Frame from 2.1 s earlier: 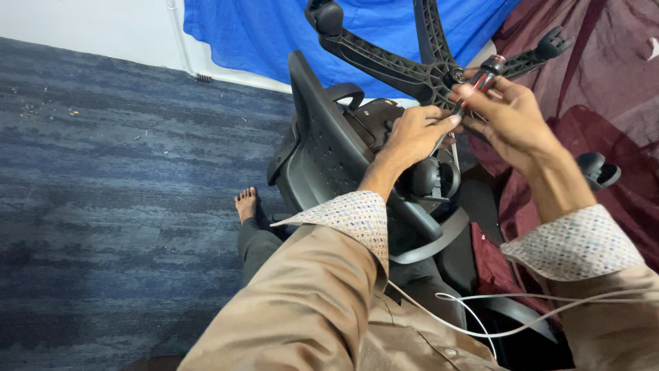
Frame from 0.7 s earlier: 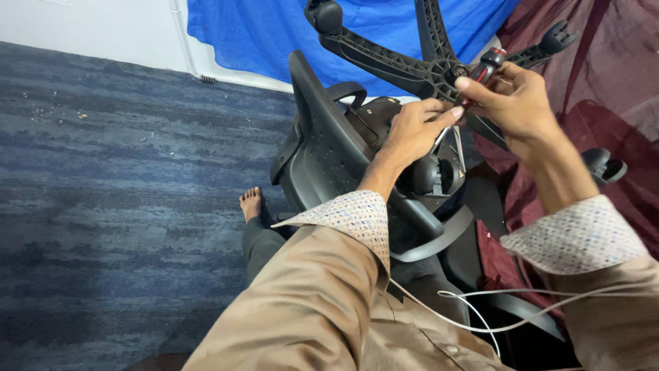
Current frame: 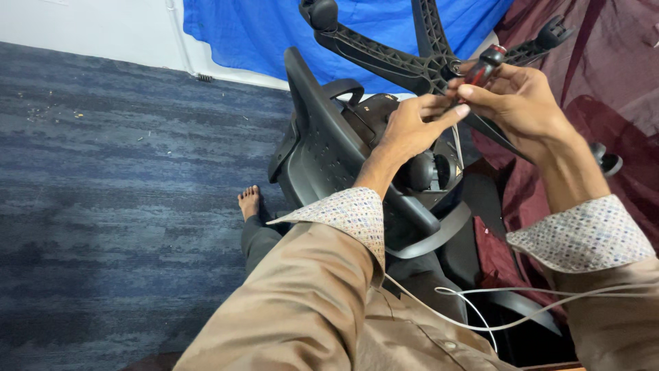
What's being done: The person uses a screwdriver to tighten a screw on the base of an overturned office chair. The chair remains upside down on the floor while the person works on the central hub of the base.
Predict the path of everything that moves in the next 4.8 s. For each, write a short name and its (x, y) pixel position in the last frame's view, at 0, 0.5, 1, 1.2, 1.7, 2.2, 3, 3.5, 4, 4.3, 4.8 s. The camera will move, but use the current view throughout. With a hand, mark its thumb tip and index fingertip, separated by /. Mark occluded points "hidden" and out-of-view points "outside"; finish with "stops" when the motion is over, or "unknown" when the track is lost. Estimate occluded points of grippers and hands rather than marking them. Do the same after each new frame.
left hand: (463, 113)/(449, 101) (465, 114)/(448, 103) (463, 112)/(444, 104) (458, 108)/(451, 109) (460, 113)/(445, 107) (464, 114)/(447, 102) (461, 110)/(455, 119) (457, 109)/(451, 111) (454, 107)/(451, 112) (460, 110)/(447, 103) (463, 109)/(446, 101)
right hand: (468, 87)/(464, 70) (465, 85)/(466, 68) (467, 85)/(469, 67) (461, 87)/(468, 79) (463, 86)/(478, 75) (463, 86)/(475, 74) stops

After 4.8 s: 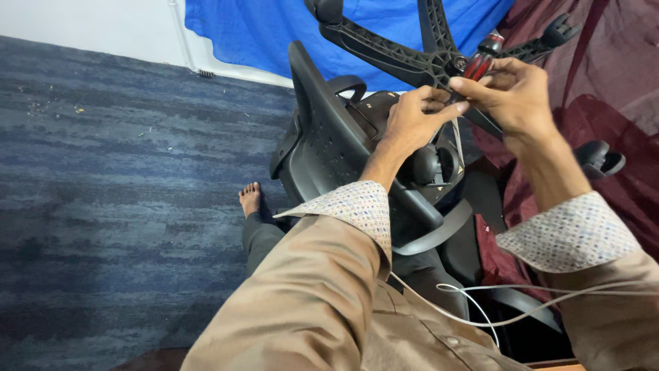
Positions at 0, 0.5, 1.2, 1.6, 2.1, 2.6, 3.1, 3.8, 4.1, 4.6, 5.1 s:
red and black screwdriver: (468, 79) (470, 79) (462, 84) (464, 85) stops
left hand: (462, 106)/(445, 99) (459, 108)/(444, 101) (449, 103)/(442, 116) (454, 108)/(446, 107) (456, 112)/(446, 109) (456, 112)/(443, 108) (452, 106)/(444, 109) (456, 109)/(441, 104) (448, 107)/(442, 111) stops
right hand: (456, 82)/(471, 68) (455, 79)/(471, 64) (472, 71)/(464, 68) (453, 83)/(466, 73) (454, 87)/(467, 78) (450, 89)/(463, 79) (455, 86)/(462, 79) (450, 85)/(464, 72) (467, 84)/(461, 71) (471, 82)/(462, 72) (476, 83)/(470, 66)

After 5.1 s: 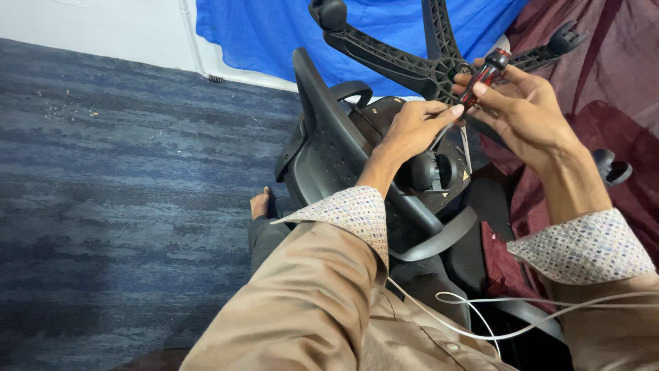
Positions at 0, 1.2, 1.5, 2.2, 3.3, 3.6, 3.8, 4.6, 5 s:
left hand: (460, 113)/(452, 121) (462, 114)/(448, 110) (459, 108)/(452, 108) (462, 114)/(450, 108) (455, 111)/(450, 114) (465, 110)/(451, 103) stops
right hand: (484, 89)/(478, 72) (459, 83)/(476, 74) (480, 86)/(476, 71) (466, 85)/(480, 73) (480, 81)/(472, 77) (462, 81)/(472, 75) (477, 87)/(477, 71) (466, 79)/(470, 71) (463, 84)/(474, 76)

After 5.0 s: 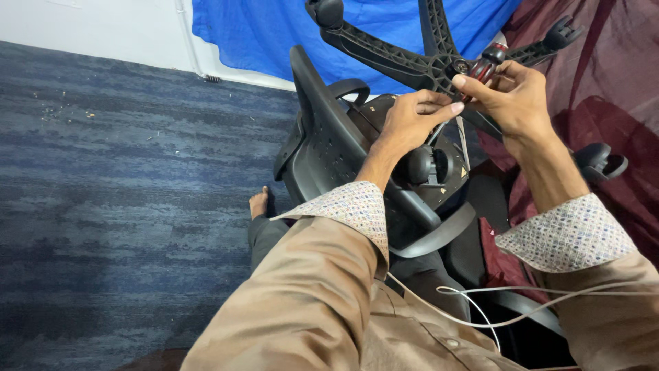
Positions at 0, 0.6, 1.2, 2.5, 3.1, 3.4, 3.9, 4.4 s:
red and black screwdriver: (470, 88) (469, 90) (464, 89) (481, 81) (466, 83) (460, 80) (462, 76) (462, 74)
right hand: (461, 79)/(472, 72) (463, 76)/(471, 71) (479, 80)/(475, 67) (496, 59)/(492, 50) (471, 68)/(465, 60) (453, 78)/(464, 61) (451, 70)/(467, 56) (453, 69)/(465, 57)

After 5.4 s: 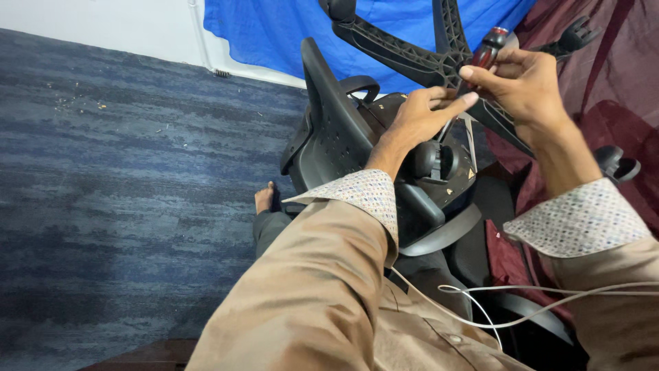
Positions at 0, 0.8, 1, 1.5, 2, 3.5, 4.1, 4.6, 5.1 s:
left hand: (470, 100)/(459, 97) (463, 97)/(456, 100) (469, 103)/(453, 96) (466, 105)/(452, 98) (465, 101)/(453, 94) (464, 98)/(454, 94) (464, 101)/(459, 103) (463, 102)/(447, 97) (457, 105)/(446, 102)
right hand: (462, 67)/(471, 63) (484, 74)/(482, 62) (463, 74)/(474, 65) (464, 75)/(473, 65) (459, 71)/(474, 60) (459, 74)/(471, 58) (463, 70)/(472, 68) (450, 70)/(463, 59) (461, 79)/(467, 67)

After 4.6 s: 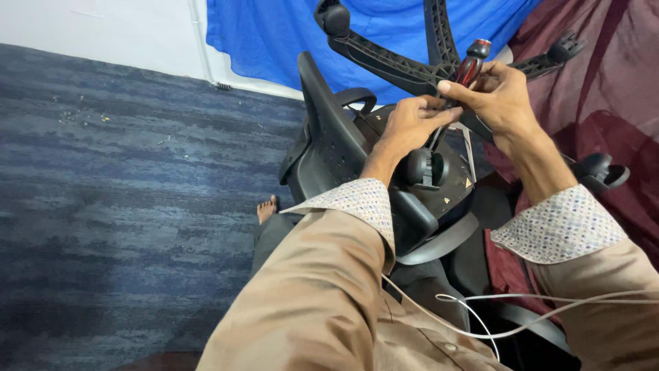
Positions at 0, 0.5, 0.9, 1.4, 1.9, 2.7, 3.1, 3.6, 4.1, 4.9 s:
left hand: (458, 114)/(443, 109) (453, 116)/(442, 113) (458, 118)/(445, 114) (455, 115)/(440, 109) (457, 114)/(448, 112) (458, 110)/(449, 107) (456, 108)/(450, 110) (455, 107)/(451, 119) (454, 107)/(451, 119) (460, 112)/(448, 109)
right hand: (445, 84)/(457, 73) (456, 92)/(462, 80) (455, 92)/(462, 82) (449, 91)/(460, 77) (457, 92)/(466, 78) (462, 86)/(460, 78) (473, 86)/(464, 74) (466, 86)/(458, 72) (467, 80)/(459, 70) (455, 86)/(462, 77)

